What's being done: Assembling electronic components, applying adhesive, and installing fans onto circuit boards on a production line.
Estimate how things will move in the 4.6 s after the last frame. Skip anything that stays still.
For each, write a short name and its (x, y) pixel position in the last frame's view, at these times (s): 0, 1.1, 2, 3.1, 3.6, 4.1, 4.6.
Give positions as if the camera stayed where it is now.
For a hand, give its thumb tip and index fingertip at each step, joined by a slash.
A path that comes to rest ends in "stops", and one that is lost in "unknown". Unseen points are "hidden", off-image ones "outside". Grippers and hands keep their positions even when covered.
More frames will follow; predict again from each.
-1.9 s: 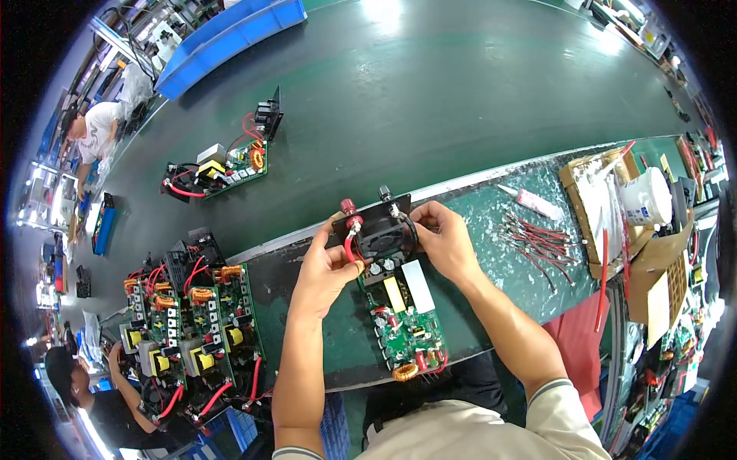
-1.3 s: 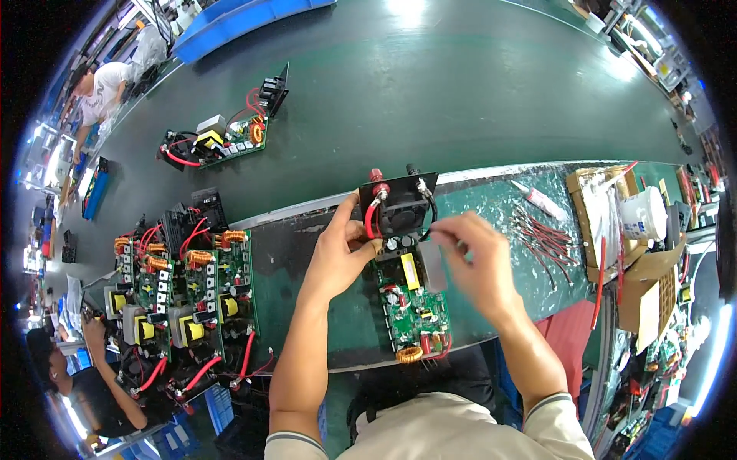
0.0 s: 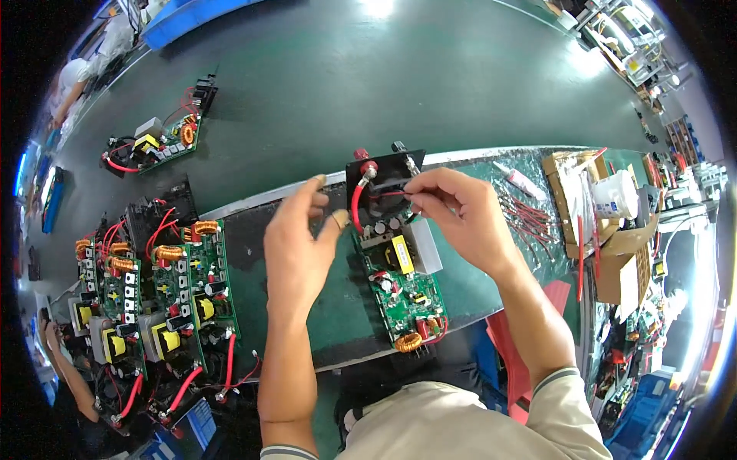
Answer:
left hand: (340, 217)/(322, 180) (391, 213)/(383, 207) (388, 211)/(388, 205) (393, 247)/(414, 179) (393, 245)/(414, 184) (411, 258)/(414, 200) (397, 250)/(413, 195)
right hand: (418, 199)/(412, 190) (409, 217)/(405, 199) (416, 220)/(406, 207) (410, 209)/(399, 207) (406, 214)/(401, 213) (406, 218)/(399, 218) (399, 211)/(387, 210)

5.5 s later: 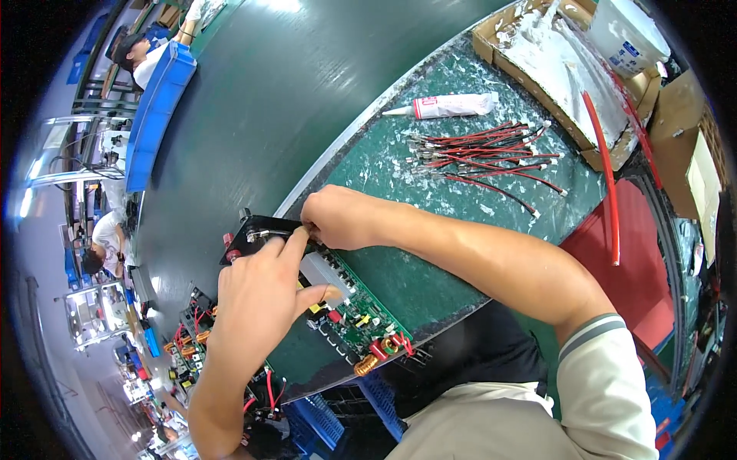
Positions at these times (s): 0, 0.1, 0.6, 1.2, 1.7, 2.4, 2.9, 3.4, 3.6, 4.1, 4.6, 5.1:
left hand: (326, 295)/(300, 237) (324, 291)/(299, 235) (327, 295)/(306, 247) (331, 295)/(305, 242) (360, 296)/(299, 245) (355, 305)/(296, 266) (341, 295)/(303, 255) (340, 290)/(314, 259) (347, 295)/(316, 250) (338, 287)/(312, 247) (331, 282)/(302, 247) (250, 258)/(214, 247)
right hand: (319, 233)/(317, 233) (317, 233)/(315, 233) (318, 237)/(315, 235) (317, 236)/(315, 235) (324, 232)/(319, 231) (332, 243)/(325, 247) (324, 253)/(325, 248) (325, 255)/(322, 249) (328, 248)/(321, 247) (324, 247)/(319, 247) (326, 246)/(320, 246) (336, 241)/(331, 244)

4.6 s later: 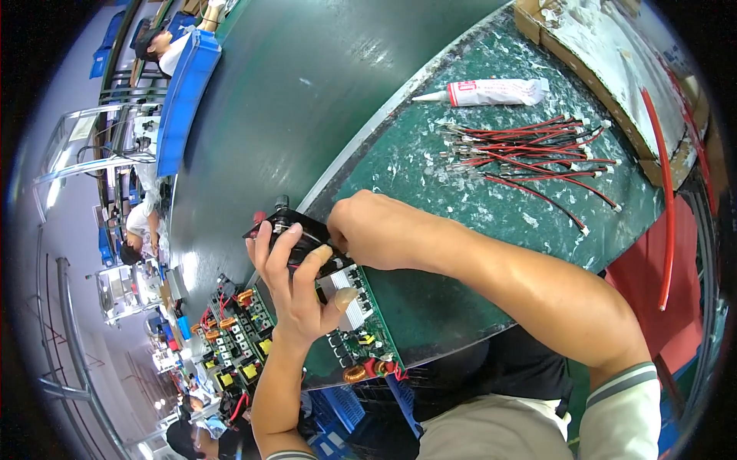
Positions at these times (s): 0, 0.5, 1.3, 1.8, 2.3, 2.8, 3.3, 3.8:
left hand: (354, 285)/(325, 247) (272, 255)/(235, 241) (322, 265)/(250, 228) (343, 314)/(345, 257) (373, 302)/(335, 240) (364, 282)/(333, 251) (365, 280)/(324, 246) (360, 276)/(323, 245)
right hand: (352, 245)/(346, 244) (363, 240)/(358, 242) (376, 237)/(371, 236) (366, 241)/(361, 235) (358, 242)/(352, 240) (355, 240)/(354, 238) (349, 239)/(352, 233) (351, 235)/(353, 233)

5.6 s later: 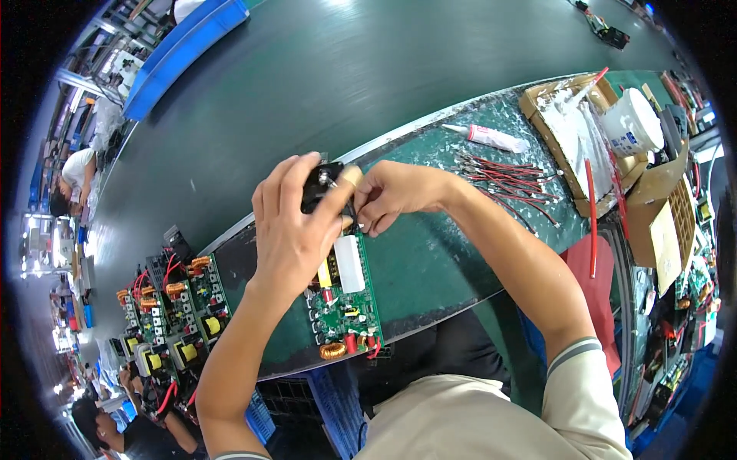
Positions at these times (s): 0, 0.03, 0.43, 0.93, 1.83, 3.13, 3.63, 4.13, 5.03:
left hand: (341, 225)/(348, 177) (345, 229)/(357, 185) (337, 268)/(343, 206) (325, 267)/(340, 197) (315, 261)/(336, 199) (368, 258)/(301, 207) (361, 266)/(311, 210) (365, 300)/(372, 223) (374, 283)/(381, 251)
right hand: (363, 216)/(358, 222) (362, 217)/(356, 223) (359, 217)/(353, 215) (354, 212)/(348, 214) (349, 210)/(341, 209) (352, 208)/(349, 207) (362, 215)/(357, 214) (397, 262)/(395, 259) (395, 242)/(403, 233)

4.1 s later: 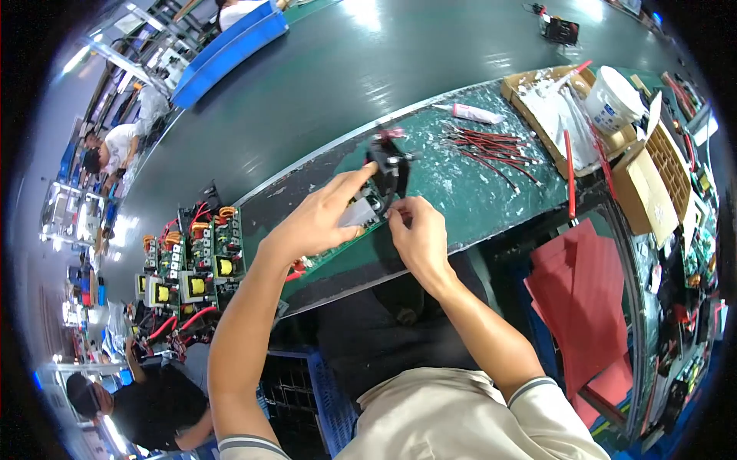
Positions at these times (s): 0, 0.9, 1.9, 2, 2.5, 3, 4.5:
left hand: (361, 234)/(372, 167) (372, 226)/(378, 191) (374, 218)/(377, 198) stops
right hand: (393, 210)/(393, 210) (394, 196)/(403, 193) (392, 202)/(394, 200) (393, 202)/(394, 199) (392, 201)/(398, 203) (391, 203)/(394, 202) (397, 206)/(401, 200)

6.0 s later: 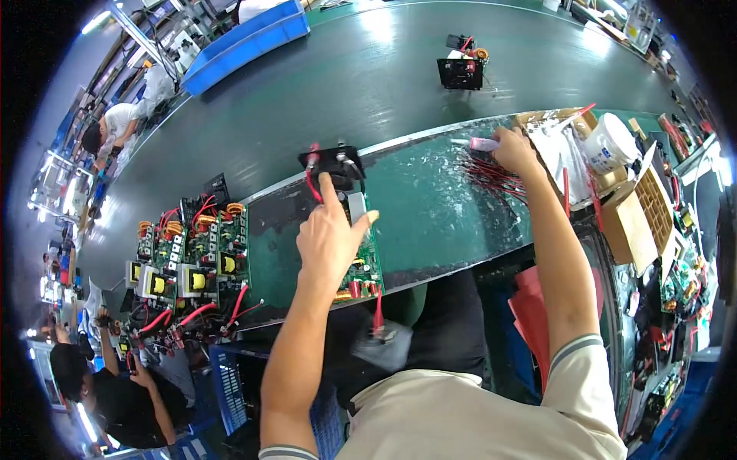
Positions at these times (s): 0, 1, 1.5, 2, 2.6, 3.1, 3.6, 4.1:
white and pink adhesive tube: (489, 145) (479, 178) (452, 182) (446, 185) (446, 185) (446, 185) (425, 169) (434, 186)
left hand: (369, 217)/(318, 175) (350, 217)/(348, 183) (353, 209)/(365, 164) (345, 200)/(305, 166) (330, 197)/(316, 183) (342, 201)/(305, 164) (390, 213)/(343, 169) (382, 198)/(331, 155)
right hand: (497, 149)/(494, 137) (487, 180)/(493, 166) (461, 180)/(460, 170) (379, 184)/(384, 184) (364, 202)/(376, 193) (449, 191)/(436, 167) (439, 199)/(446, 169) (462, 185)/(431, 176)

